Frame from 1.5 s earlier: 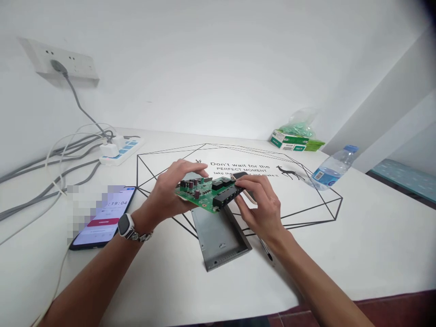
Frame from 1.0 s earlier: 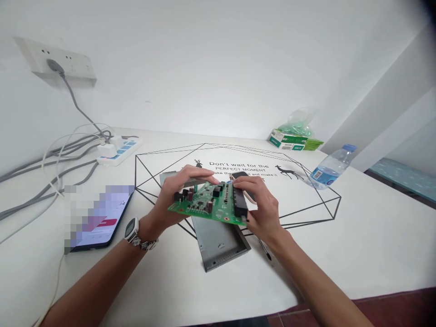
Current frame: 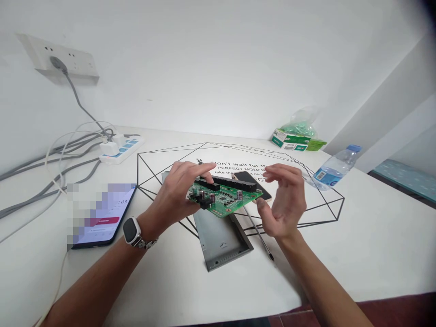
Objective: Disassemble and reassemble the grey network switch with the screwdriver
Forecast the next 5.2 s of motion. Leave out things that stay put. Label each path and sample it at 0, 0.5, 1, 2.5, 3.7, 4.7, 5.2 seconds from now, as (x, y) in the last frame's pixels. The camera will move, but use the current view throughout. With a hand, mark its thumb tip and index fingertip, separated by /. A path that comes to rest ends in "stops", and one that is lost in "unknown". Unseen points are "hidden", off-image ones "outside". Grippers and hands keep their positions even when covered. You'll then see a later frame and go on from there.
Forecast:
green circuit board: (225, 196) (223, 190) (224, 198) (224, 186) (219, 193) (223, 191) (219, 179)
left hand: (210, 192)/(220, 167) (206, 187)/(220, 166) (205, 186)/(222, 170) (204, 183)/(214, 162) (208, 187)/(214, 168) (210, 189)/(224, 177) (194, 176)/(197, 169)
right hand: (257, 198)/(268, 172) (253, 196)/(251, 192) (241, 202)/(229, 201) (242, 192)/(238, 191) (243, 196)/(236, 197) (239, 199)/(236, 192) (244, 190)/(247, 181)

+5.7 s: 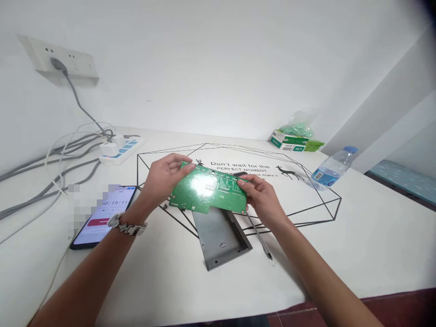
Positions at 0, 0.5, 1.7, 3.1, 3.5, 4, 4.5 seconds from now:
green circuit board: (209, 190) (204, 184) (216, 180) (210, 186) (211, 192) (205, 195) (209, 192)
right hand: (239, 181)/(240, 182) (226, 192)/(228, 200) (238, 183)/(243, 189) (218, 219)/(228, 170) (216, 230)/(214, 188) (211, 235)/(209, 192) (221, 230)/(213, 191)

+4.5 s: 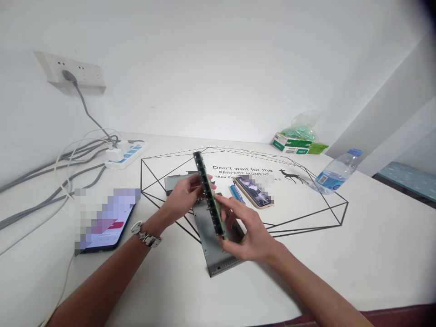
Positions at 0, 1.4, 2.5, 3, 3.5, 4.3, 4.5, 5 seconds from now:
green circuit board: (210, 197) (210, 224) (213, 234) (215, 236) (217, 235) (212, 235) stops
left hand: (214, 185)/(213, 183) (203, 189)/(199, 186) (202, 205)/(197, 200) (202, 208)/(197, 201) (199, 205)/(196, 201) (194, 198)/(196, 202) stops
right hand: (222, 237)/(214, 197) (225, 218)/(230, 220) (226, 223)/(235, 229) (228, 226)/(236, 229) (233, 228)/(236, 230) (218, 225)/(226, 229) (217, 225)/(223, 229) (220, 220)/(228, 221)

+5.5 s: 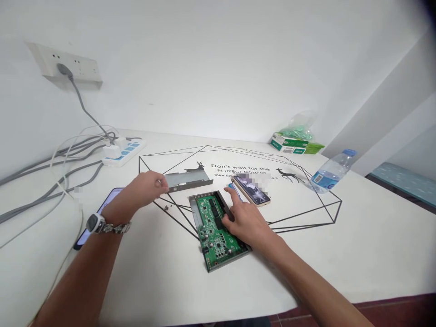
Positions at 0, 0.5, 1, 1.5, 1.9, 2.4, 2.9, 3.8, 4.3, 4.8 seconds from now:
blue-handled screwdriver: (235, 192) (235, 192) (235, 192) (253, 218) (255, 192) (258, 179) (269, 181) (275, 164) (226, 157) (222, 161)
small screw: hidden hidden hidden hidden hidden (211, 191) (210, 182) (215, 188) hidden hidden
left hand: (170, 191)/(168, 194) (164, 204)/(167, 205) (165, 206)/(165, 207) (167, 206)/(168, 207) (202, 191)/(199, 192) (212, 187)/(212, 190) (208, 183)/(210, 188) (213, 184)/(215, 189) (204, 194)/(209, 192) (203, 194)/(211, 198)
right hand: (228, 215)/(225, 190) (224, 215)/(221, 193) (233, 201)/(234, 200) (241, 199)/(247, 206) (252, 173)/(255, 185) (261, 172)/(260, 179) (263, 175)/(261, 181) (254, 169)/(245, 173) (218, 166)/(220, 176) (215, 171)/(218, 181)

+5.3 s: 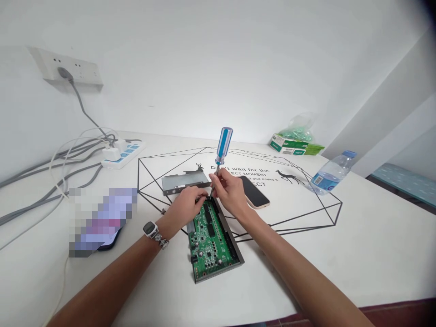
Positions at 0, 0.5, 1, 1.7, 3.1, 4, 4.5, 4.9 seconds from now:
left hand: (206, 196)/(211, 197) (212, 194)/(218, 195) (214, 192)/(217, 192) stops

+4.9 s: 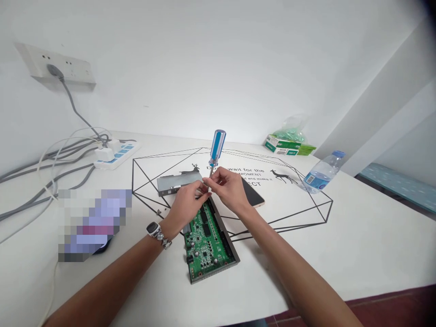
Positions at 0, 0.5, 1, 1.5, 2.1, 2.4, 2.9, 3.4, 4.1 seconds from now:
blue-handled screwdriver: (213, 167) (215, 168) (214, 167) (217, 166) (218, 167) (217, 167) (221, 171) (201, 184) (199, 186)
left hand: (212, 192)/(209, 193) (210, 191)/(216, 192) (210, 191)/(216, 192) (210, 191)/(217, 194) (210, 192)/(215, 197) (211, 192)/(216, 197) (186, 175)/(187, 177) (180, 173)/(180, 177) (180, 173)/(181, 176)
right hand: (206, 178)/(214, 184) (213, 168)/(206, 169) (209, 165)/(219, 163) (212, 163)/(221, 170) (212, 165)/(218, 173) (211, 163)/(220, 173) (215, 167)/(216, 164) (205, 176)/(206, 175) (204, 178)/(203, 177)

